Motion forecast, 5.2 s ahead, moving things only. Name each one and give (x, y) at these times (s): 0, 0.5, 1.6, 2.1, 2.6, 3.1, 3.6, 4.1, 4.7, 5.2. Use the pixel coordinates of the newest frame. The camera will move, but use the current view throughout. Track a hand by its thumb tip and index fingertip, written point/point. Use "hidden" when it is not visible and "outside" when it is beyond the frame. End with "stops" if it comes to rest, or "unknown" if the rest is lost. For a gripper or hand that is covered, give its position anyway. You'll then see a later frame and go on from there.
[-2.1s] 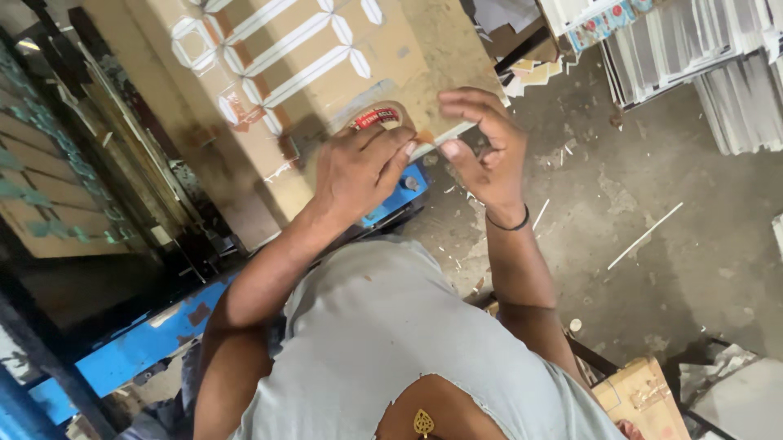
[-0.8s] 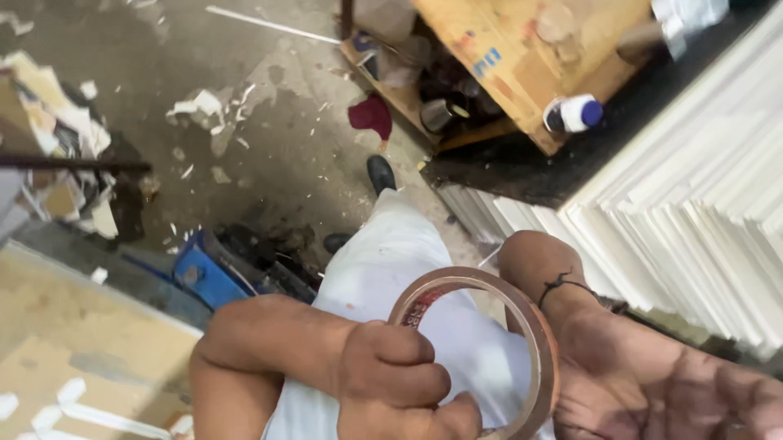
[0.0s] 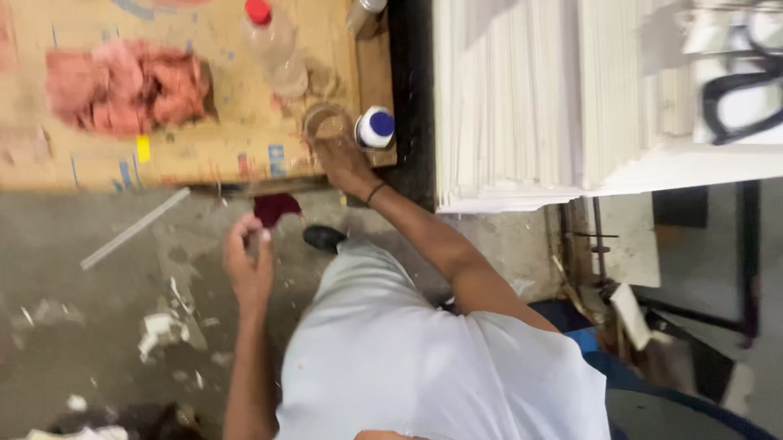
small piece of orange-brown tape: (278, 239) (284, 179) (244, 300) (222, 297) (209, 273) (188, 264) (126, 280) (24, 301) outside outside
large black scissors: (749, 79) hidden hidden hidden hidden (232, 378) (189, 367) (118, 355) outside outside
left hand: (265, 233)/(250, 218) (280, 212)/(262, 185) (234, 309)/(229, 302) (226, 313)/(213, 305) (224, 302)/(213, 277) (194, 293)/(205, 269) (153, 328)/(136, 286) (42, 354)/(39, 314) outside outside
right hand: (321, 150)/(301, 128) (311, 217)/(303, 205) (703, 95)/(720, 92) unknown

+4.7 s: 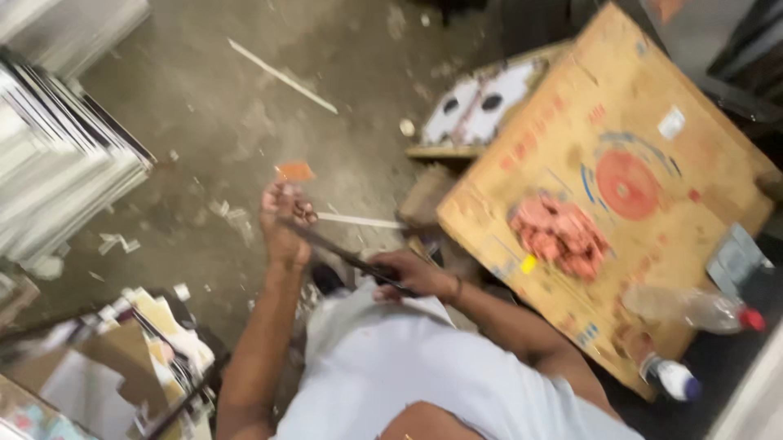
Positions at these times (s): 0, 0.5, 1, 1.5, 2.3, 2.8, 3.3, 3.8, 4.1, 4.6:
small piece of orange-brown tape: (294, 171) (226, 120) outside outside outside outside outside outside outside hidden
large black scissors: (351, 259) (342, 75) outside outside outside outside outside outside outside outside
left hand: (287, 193)/(286, 181) (223, 102)/(217, 118) outside outside outside outside outside outside outside outside
right hand: (375, 299)/(363, 278) (332, 101)/(340, 105) outside outside outside outside outside outside outside outside

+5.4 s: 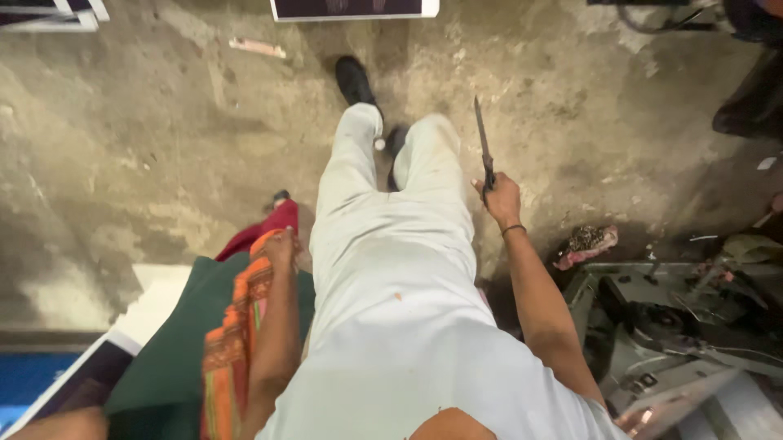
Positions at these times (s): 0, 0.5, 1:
large black scissors: (485, 152) (483, 107) (510, 109)
left hand: (286, 224)/(292, 240) (330, 276)/(328, 287) (348, 246)/(343, 259)
right hand: (473, 183)/(487, 192) (481, 142)/(492, 139) (506, 138)/(521, 139)

